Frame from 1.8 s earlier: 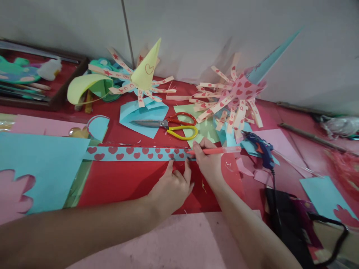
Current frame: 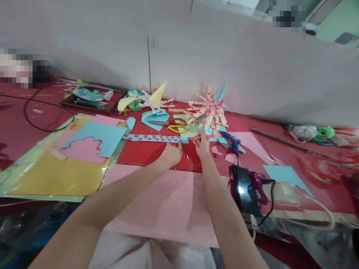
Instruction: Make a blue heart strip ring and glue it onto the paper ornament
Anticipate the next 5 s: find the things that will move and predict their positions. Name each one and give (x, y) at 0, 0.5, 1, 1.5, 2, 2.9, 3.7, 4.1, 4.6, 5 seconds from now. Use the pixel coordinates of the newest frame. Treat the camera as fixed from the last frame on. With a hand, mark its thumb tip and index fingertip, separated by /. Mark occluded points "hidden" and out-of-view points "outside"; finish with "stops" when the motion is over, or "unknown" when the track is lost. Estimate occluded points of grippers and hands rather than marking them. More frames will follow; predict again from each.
blue paper strip with red hearts: (158, 138) (157, 138) (156, 136) (155, 135) (155, 136) (149, 143) (150, 141) stops
red marker pen: (204, 136) (197, 136) (198, 136) (199, 136) (200, 136) (200, 135) (198, 135) (197, 135) (191, 136) (192, 136)
left hand: (180, 151)/(180, 141) (181, 151)/(179, 141) (179, 150)/(179, 143) (171, 137)/(171, 132) (170, 136)/(170, 138) (165, 137)/(170, 139) (171, 140)/(174, 136) (171, 139)/(173, 136) (169, 137)/(174, 137) (168, 137)/(173, 137)
right hand: (199, 128)/(199, 137) (188, 129)/(192, 137) (189, 129)/(190, 138) (192, 127)/(192, 137) (197, 127)/(194, 136) (194, 128)/(192, 135) (189, 128)/(189, 136) (188, 128)/(189, 137) (182, 130)/(181, 139) (182, 130)/(185, 138)

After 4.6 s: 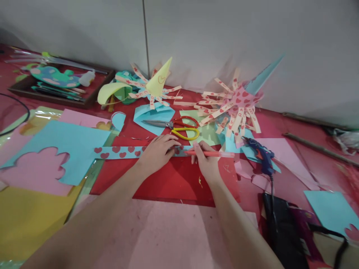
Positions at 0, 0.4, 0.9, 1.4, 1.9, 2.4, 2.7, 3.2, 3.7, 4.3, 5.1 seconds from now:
right hand: (195, 142)/(191, 154) (195, 141)/(198, 153) (193, 142)/(200, 154) (192, 143)/(198, 156) (190, 145)/(195, 156) (192, 145)/(200, 158) stops

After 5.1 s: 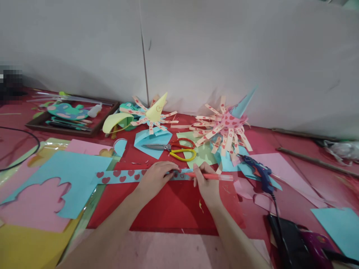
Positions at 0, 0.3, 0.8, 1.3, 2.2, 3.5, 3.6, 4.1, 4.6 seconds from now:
right hand: (194, 164)/(200, 178) (194, 164)/(198, 177) (192, 164)/(192, 176) (193, 163)/(194, 176) (189, 167)/(197, 180) stops

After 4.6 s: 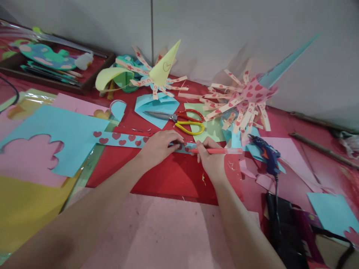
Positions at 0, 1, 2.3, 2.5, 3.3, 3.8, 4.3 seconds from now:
right hand: (198, 140)/(204, 154) (206, 134)/(210, 149) (203, 137)/(208, 150) (202, 137)/(207, 150) (203, 139)/(209, 151) stops

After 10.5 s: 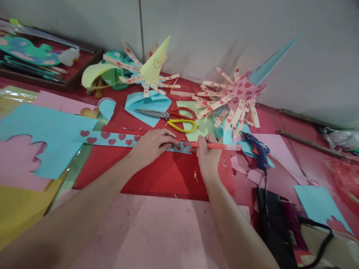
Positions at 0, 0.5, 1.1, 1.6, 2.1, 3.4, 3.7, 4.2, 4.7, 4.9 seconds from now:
blue paper strip with red hearts: (136, 141) (137, 141) (136, 141) (137, 141) (137, 141) (130, 144) stops
left hand: (170, 142)/(178, 144) (170, 142)/(178, 145) (170, 142)/(178, 144) (170, 142)/(178, 145) (170, 142)/(178, 145) (171, 142)/(179, 136) (170, 143)/(180, 139) stops

